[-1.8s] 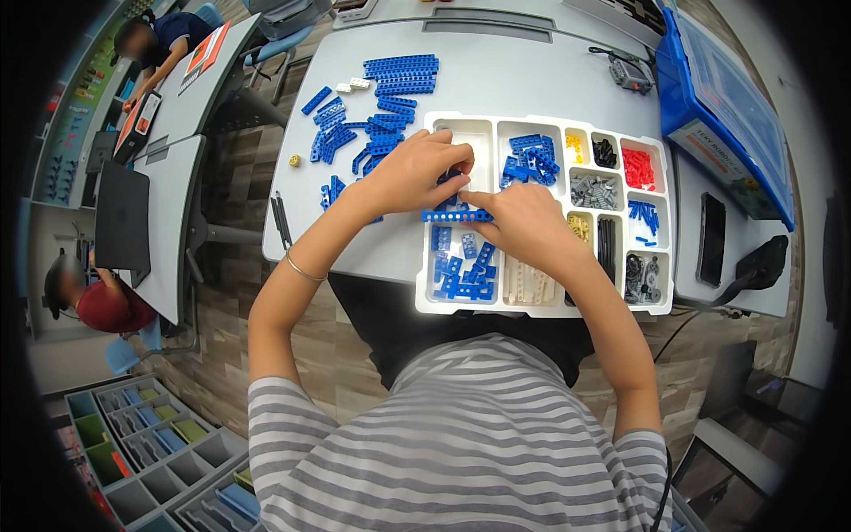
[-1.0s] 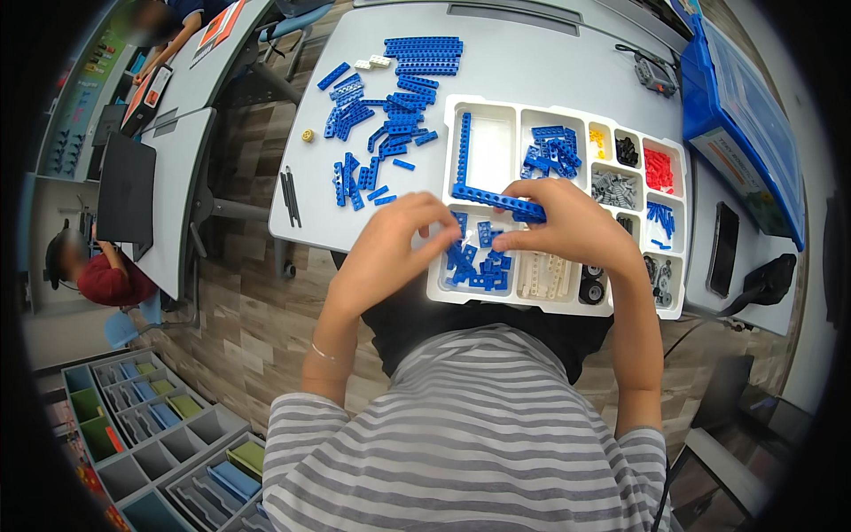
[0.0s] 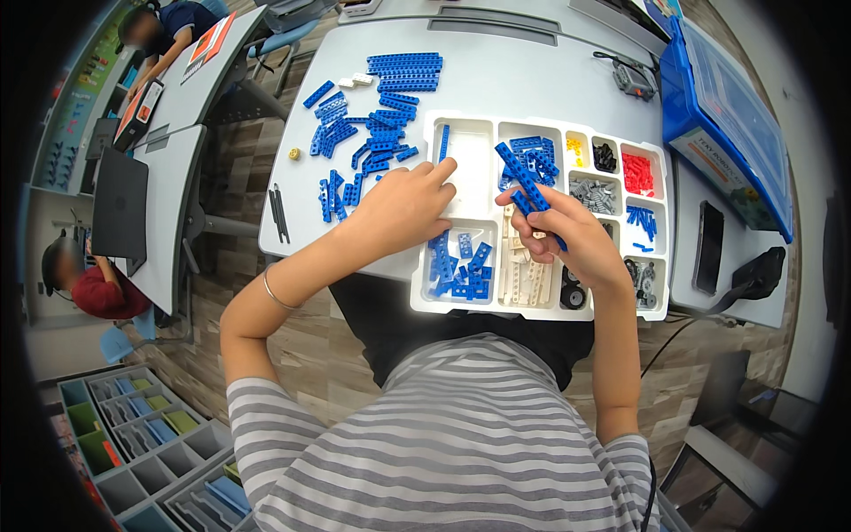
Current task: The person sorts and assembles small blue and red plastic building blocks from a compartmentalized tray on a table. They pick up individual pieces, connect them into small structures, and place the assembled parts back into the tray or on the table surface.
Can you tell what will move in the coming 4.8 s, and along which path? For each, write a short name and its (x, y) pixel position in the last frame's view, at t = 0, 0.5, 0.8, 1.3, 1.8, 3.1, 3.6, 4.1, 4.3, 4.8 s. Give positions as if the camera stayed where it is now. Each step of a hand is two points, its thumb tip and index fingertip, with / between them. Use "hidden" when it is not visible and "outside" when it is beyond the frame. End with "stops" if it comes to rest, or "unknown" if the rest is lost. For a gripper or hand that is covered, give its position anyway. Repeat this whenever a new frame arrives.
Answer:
long blue beam: (528, 190) (520, 208) (511, 230) (492, 247) (395, 227) (457, 169) stops
bunch of long blue beams: (406, 70) (406, 70) (406, 70) (406, 70) (406, 70) (420, 71) (421, 70) (423, 71) (431, 71) (411, 33)
left hand: (441, 221)/(439, 200) (452, 228)/(451, 202) (463, 230)/(456, 217) (432, 214)/(426, 206) (337, 213)/(315, 202) (417, 95)/(422, 51) (415, 99)/(425, 53) (423, 92)/(430, 56) (424, 88)/(428, 61) (444, 21)/(431, 30)
right hand: (532, 218)/(506, 204) (519, 230)/(500, 216) (508, 253)/(495, 240) (489, 265)/(495, 253) (417, 242)/(430, 233) (460, 205)/(467, 176) (461, 215)/(467, 183) (473, 232)/(477, 204) (477, 235)/(480, 209) (478, 100)/(485, 96)

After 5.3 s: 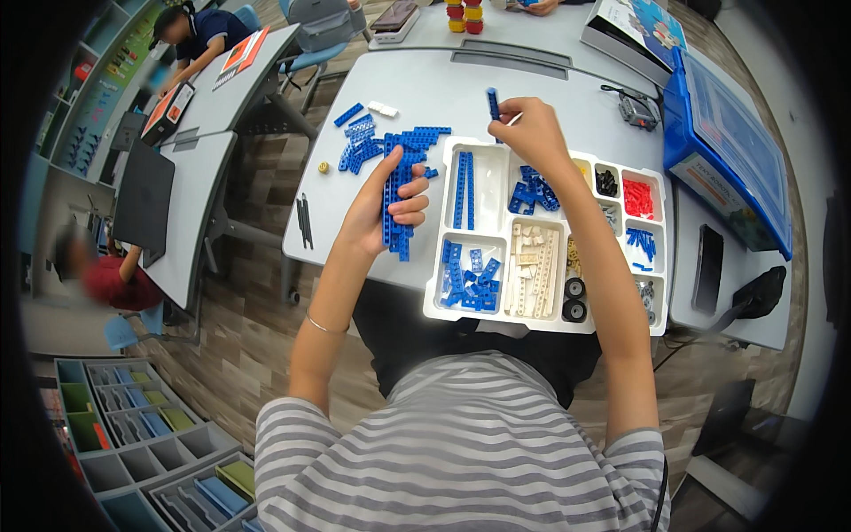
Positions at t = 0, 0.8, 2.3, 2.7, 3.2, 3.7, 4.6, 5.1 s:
bunch of long blue beams: (398, 203) (407, 264) (414, 269) (412, 270) (448, 185) (452, 191) (431, 184) (436, 185)
long blue beam: (495, 114) (481, 192) (485, 192) (480, 192) hidden hidden (483, 191) (484, 193)
left hand: (396, 146)/(415, 169) (396, 229)/(418, 234) (424, 253)/(438, 237) (428, 257)/(433, 245) (462, 193)/(445, 187) (461, 201)/(446, 199) (460, 208)/(437, 203) (461, 208)/(436, 205)
right hand: (491, 123)/(499, 113) (481, 204)/(489, 203) (489, 197)/(499, 197) (479, 193)/(483, 192) (492, 191)/(484, 183) (480, 201)/(486, 188) (486, 207)/(472, 191) (484, 216)/(464, 197)

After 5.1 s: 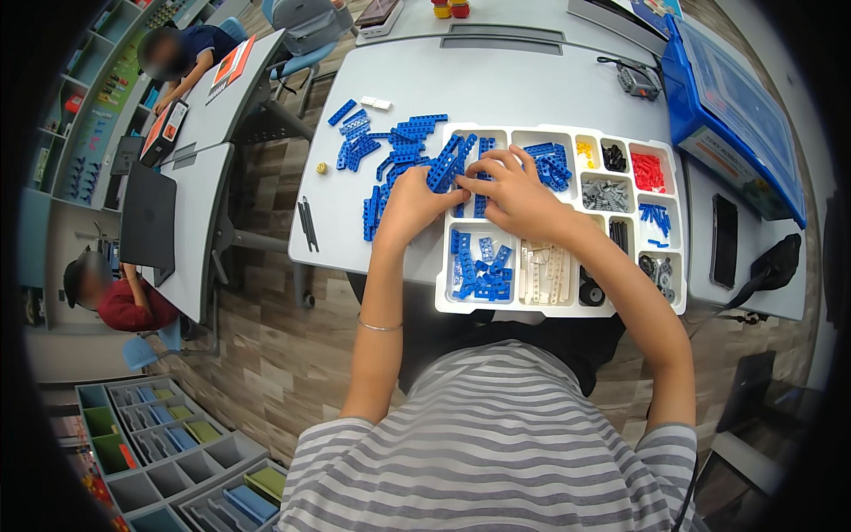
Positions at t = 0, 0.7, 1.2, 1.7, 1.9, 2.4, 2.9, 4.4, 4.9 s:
bunch of long blue beams: (437, 174) (440, 178) (436, 180) (412, 209) (433, 203) (415, 214) (325, 319) (447, 183) (449, 183)
long blue beam: hidden hidden hidden (444, 158) (467, 157) (486, 179) (481, 179) (497, 181) (501, 180)
left hand: (466, 196)/(440, 195) (470, 197)/(450, 196) (461, 188)/(450, 192) (440, 185)/(451, 187) (469, 194)/(471, 201) (447, 197)/(449, 206) (392, 347)/(408, 320) (466, 195)/(449, 186) (465, 196)/(450, 179)
right hand: (490, 202)/(467, 184) (494, 196)/(483, 188) (490, 187)/(480, 176) (483, 170)/(482, 168) (465, 158)/(472, 172) (487, 173)/(498, 178) (495, 175)/(508, 184) (491, 189)/(486, 185) (494, 185)/(490, 187)

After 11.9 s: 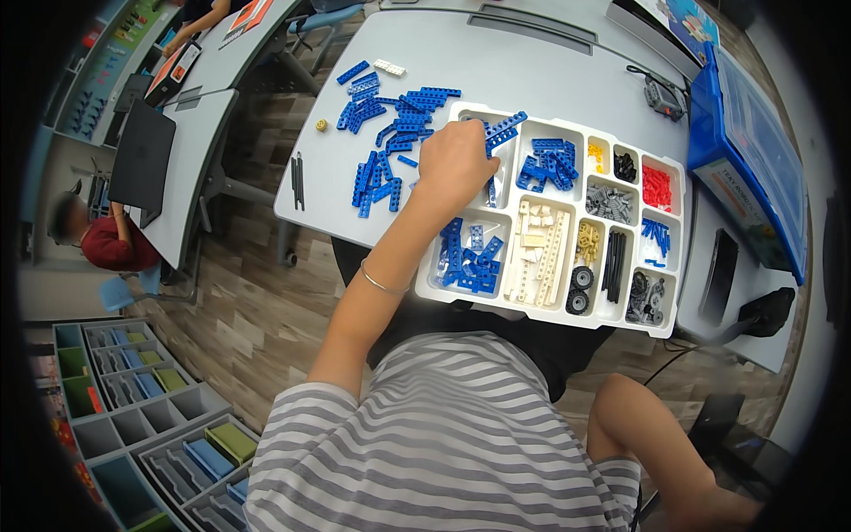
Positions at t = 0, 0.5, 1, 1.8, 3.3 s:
bunch of long blue beams: (479, 148) (479, 146) (468, 214) (445, 260) (441, 271)
long blue beam: hidden hidden (484, 148) (504, 156) (469, 157)
left hand: (492, 165)/(473, 149) (484, 163)/(469, 149) (498, 167)/(502, 189) (485, 239)/(496, 244) (475, 260)/(484, 257)

